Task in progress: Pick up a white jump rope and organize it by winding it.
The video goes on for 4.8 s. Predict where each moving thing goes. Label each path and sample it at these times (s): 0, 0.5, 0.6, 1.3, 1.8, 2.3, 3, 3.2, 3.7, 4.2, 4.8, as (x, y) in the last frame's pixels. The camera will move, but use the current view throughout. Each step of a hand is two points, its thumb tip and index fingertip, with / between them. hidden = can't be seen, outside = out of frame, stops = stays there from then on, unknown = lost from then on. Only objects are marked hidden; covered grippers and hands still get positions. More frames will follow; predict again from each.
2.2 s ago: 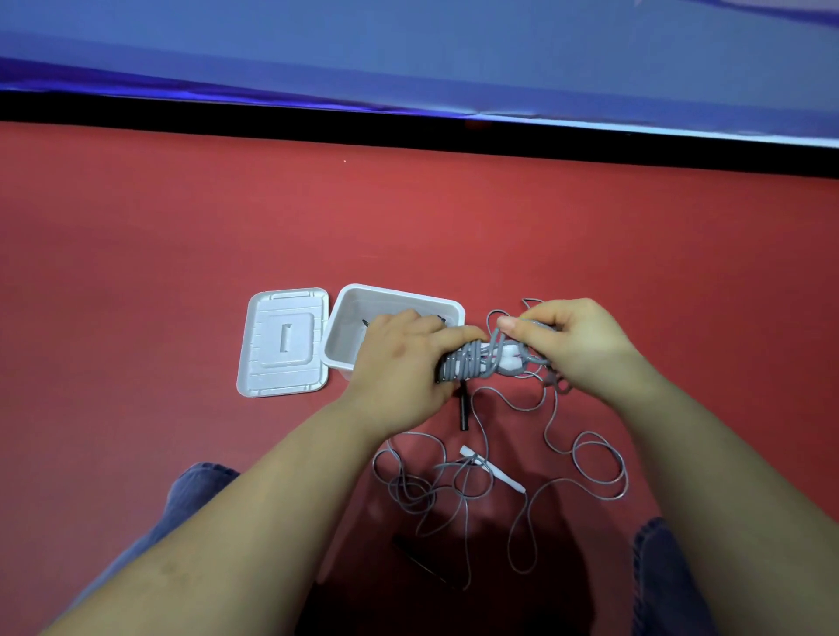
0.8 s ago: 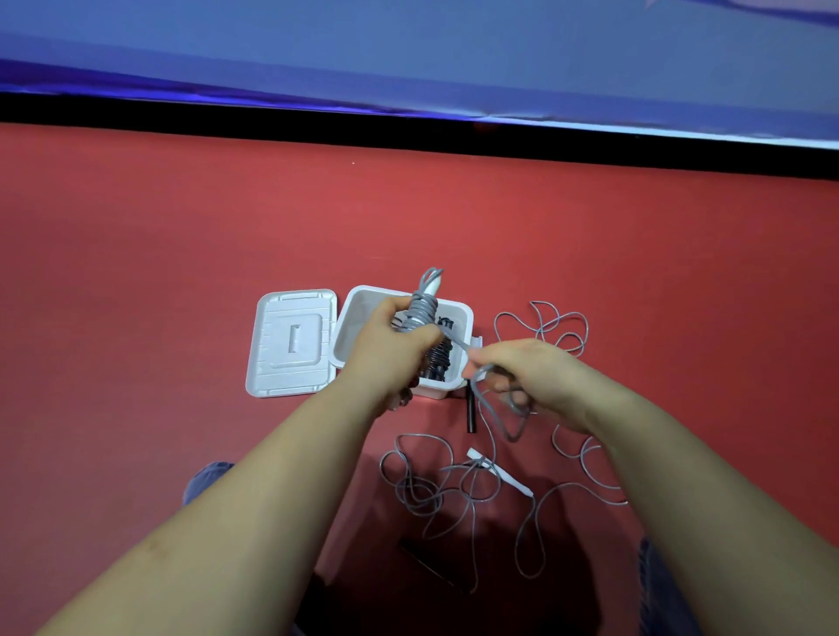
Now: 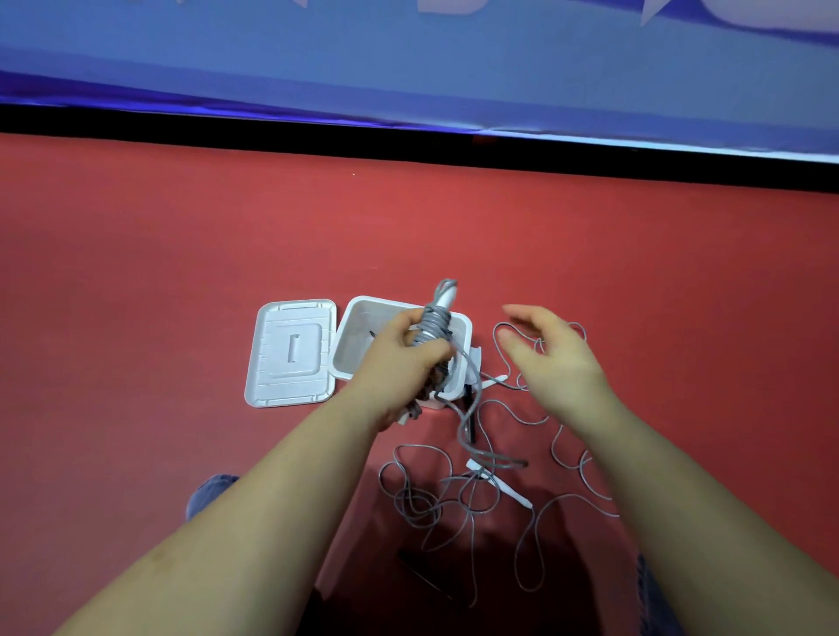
white-handled jump rope wound into a bundle: (433, 328) (446, 330) (446, 327) (423, 345) (493, 513) (492, 622) (448, 522) (469, 516) (474, 525) (472, 507) (477, 528)
left hand: (448, 347)/(445, 320) (467, 344)/(466, 320) (474, 347)/(468, 321) (428, 366)/(413, 329) (463, 513)/(468, 485) outside (440, 537)/(434, 506) (501, 550)/(449, 495) (492, 537)/(472, 517) (500, 509)/(479, 477) (534, 550)/(536, 560)
right hand: (501, 328)/(502, 305) (462, 341)/(459, 371) (466, 348)/(470, 367) (441, 390)/(463, 411) (472, 493)/(490, 482) (516, 572)/outside (478, 524)/(501, 517) (491, 520)/(499, 508) (489, 522)/(505, 527) (510, 471)/(504, 499) (488, 531)/(491, 528)

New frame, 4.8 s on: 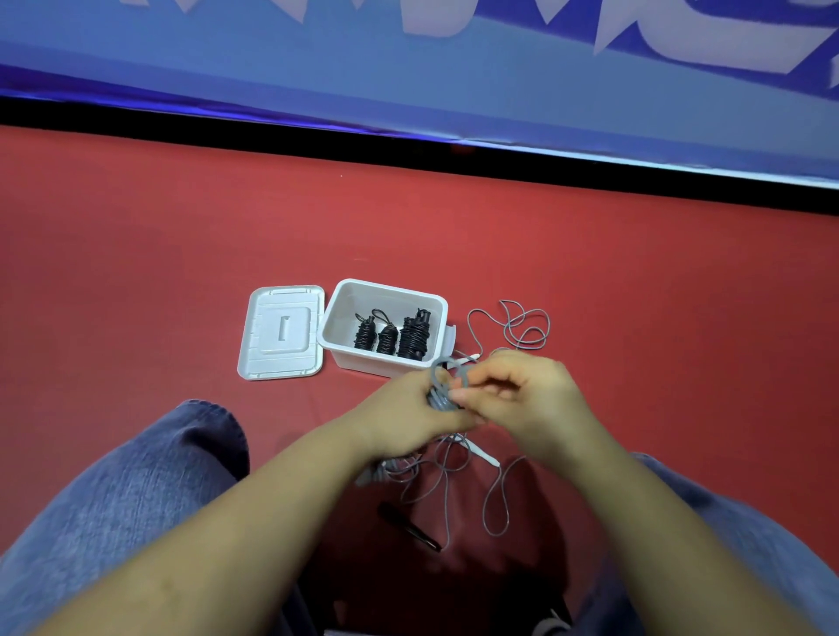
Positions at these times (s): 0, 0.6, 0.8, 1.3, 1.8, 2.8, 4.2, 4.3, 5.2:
white-handled jump rope wound into a bundle: (442, 397) (441, 391) (447, 402) (443, 418) (442, 455) (443, 373) (475, 365) (473, 365) (452, 355)
left hand: (484, 418)/(483, 414) (469, 412)/(465, 409) (473, 419)/(471, 411) (461, 424)/(454, 405) (481, 475)/(463, 446) (469, 400)/(454, 381) (482, 361)/(487, 298) (481, 361)/(489, 298) (455, 373)/(466, 329)
right hand: (450, 398)/(451, 390) (463, 380)/(461, 374) (470, 360)/(476, 378) (454, 408)/(468, 402) (452, 456)/(481, 454) (444, 389)/(442, 382) (502, 322)/(511, 306) (501, 326)/(503, 304) (473, 342)/(489, 340)

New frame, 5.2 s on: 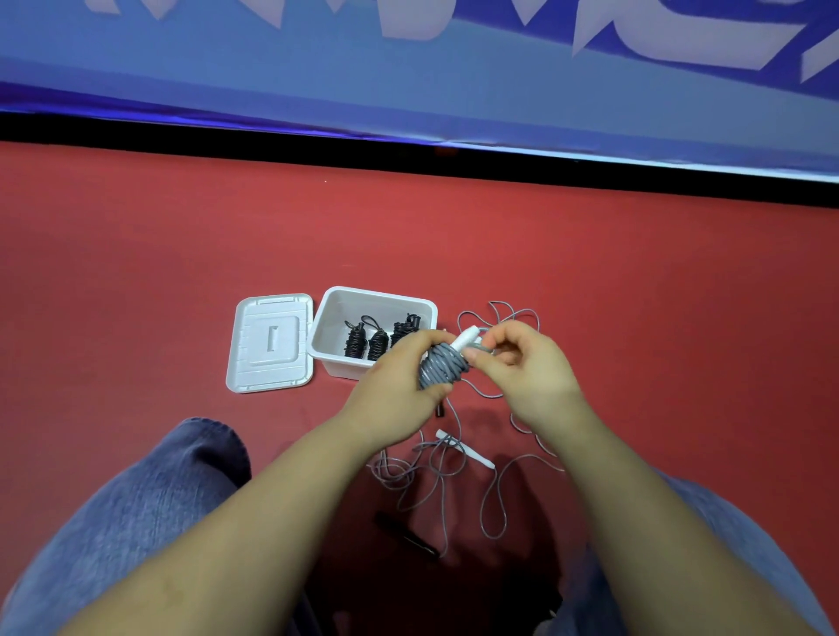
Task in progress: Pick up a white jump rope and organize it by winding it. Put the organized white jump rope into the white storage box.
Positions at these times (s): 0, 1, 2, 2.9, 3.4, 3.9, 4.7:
white-handled jump rope wound into a bundle: (442, 366) (440, 621) (406, 253) (381, 328) (352, 326) (343, 329) (342, 334)
left hand: (446, 384)/(455, 339) (571, 428)/(538, 384) (387, 197)/(418, 221) (373, 334)/(376, 330) (346, 333)/(347, 331) (339, 340)/(346, 347) (376, 384)/(387, 371)
right hand: (463, 352)/(479, 351) (651, 205)/(713, 381) (406, 248)/(411, 224) (382, 322)/(377, 318) (346, 329)/(346, 328) (352, 340)/(353, 340) (416, 389)/(420, 367)

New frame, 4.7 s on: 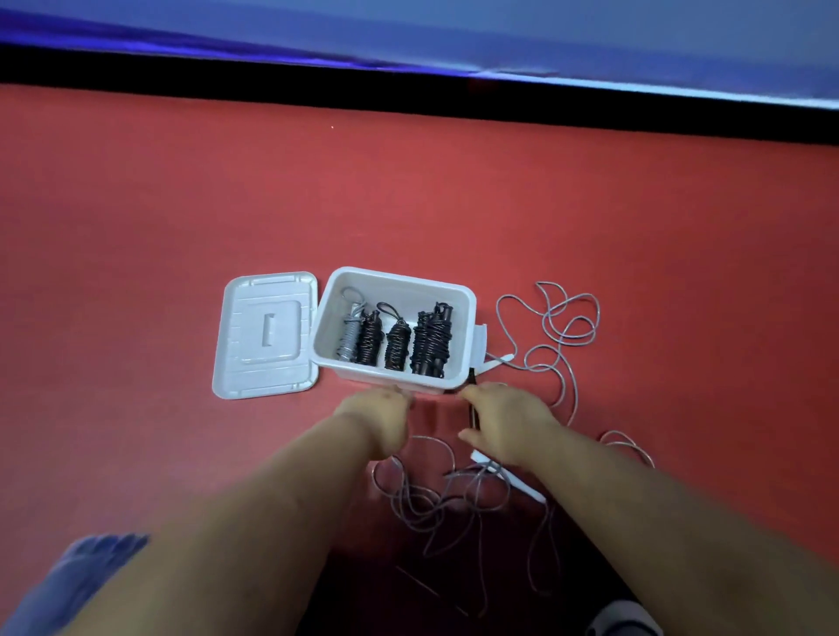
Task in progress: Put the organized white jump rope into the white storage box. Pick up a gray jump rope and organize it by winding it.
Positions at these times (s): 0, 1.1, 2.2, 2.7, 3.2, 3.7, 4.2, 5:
gray jump rope with black handles: (439, 492) (470, 411) (492, 416) (461, 314) (467, 365) (448, 362) (424, 350) (411, 366)
left hand: (399, 418)/(414, 393) (470, 420)/(472, 410) (495, 482)/(506, 475) (510, 322)/(490, 368) (529, 358)/(520, 391) (501, 356)/(511, 363) (458, 290)/(483, 296) (450, 328)/(467, 326)
right hand: (456, 428)/(459, 391) (476, 412)/(476, 401) (536, 441)/(561, 382) (548, 405)/(546, 410) (577, 334)/(553, 331) (538, 348)/(534, 322) (478, 396)/(495, 402) (492, 461)/(479, 444)

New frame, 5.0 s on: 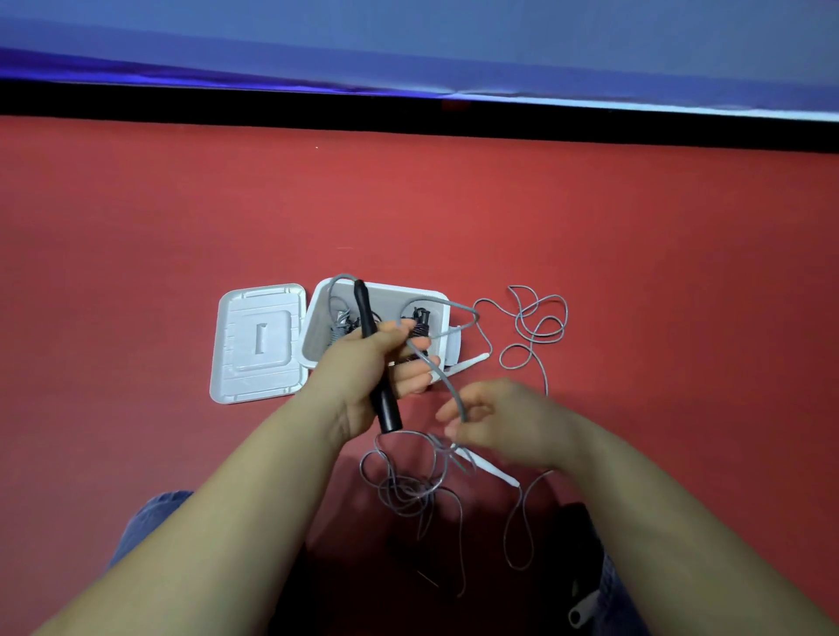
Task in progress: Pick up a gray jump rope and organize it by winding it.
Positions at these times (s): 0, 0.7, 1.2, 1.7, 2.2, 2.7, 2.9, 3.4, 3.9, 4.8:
gray jump rope with black handles: (379, 361) (415, 368) (389, 364) (313, 354) (413, 374) (373, 353) (385, 358) (394, 360) (390, 362) (377, 362)
left hand: (407, 326)/(419, 324) (449, 379)/(457, 377) (433, 338)/(438, 339) (327, 305)/(336, 306) (454, 371)/(462, 370) (403, 309)/(415, 303) (430, 349)/(438, 331) (438, 343)/(436, 347) (428, 364)/(445, 342) (412, 327)/(426, 328)
right hand: (443, 433)/(434, 421) (506, 310)/(496, 313) (422, 396)/(427, 403) (471, 354)/(471, 386) (518, 307)/(517, 313) (438, 399)/(439, 404) (454, 349)/(451, 357) (453, 365)/(447, 344) (462, 342)/(455, 347) (437, 387)/(434, 399)

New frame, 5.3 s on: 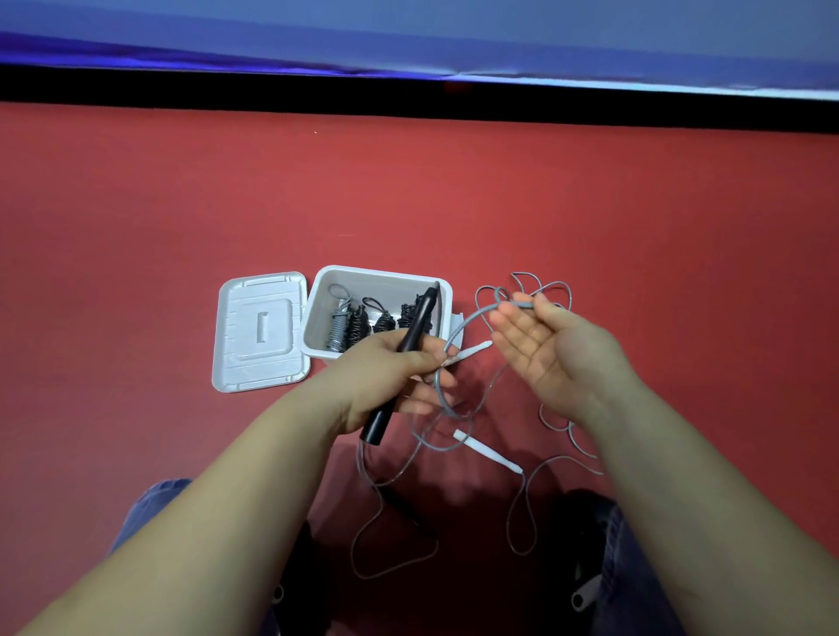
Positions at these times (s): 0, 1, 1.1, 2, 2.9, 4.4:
gray jump rope with black handles: (405, 361) (414, 360) (402, 353) (411, 361) (396, 353) (383, 345)
left hand: (445, 355)/(453, 355) (451, 367)/(458, 365) (441, 344)/(449, 341) (453, 362)/(464, 357) (435, 349)/(444, 344) (421, 315)/(439, 311)
right hand: (527, 290)/(509, 296) (501, 305)/(496, 299) (466, 343)/(462, 323) (508, 295)/(501, 295) (480, 315)/(473, 317) (452, 400)/(445, 391)

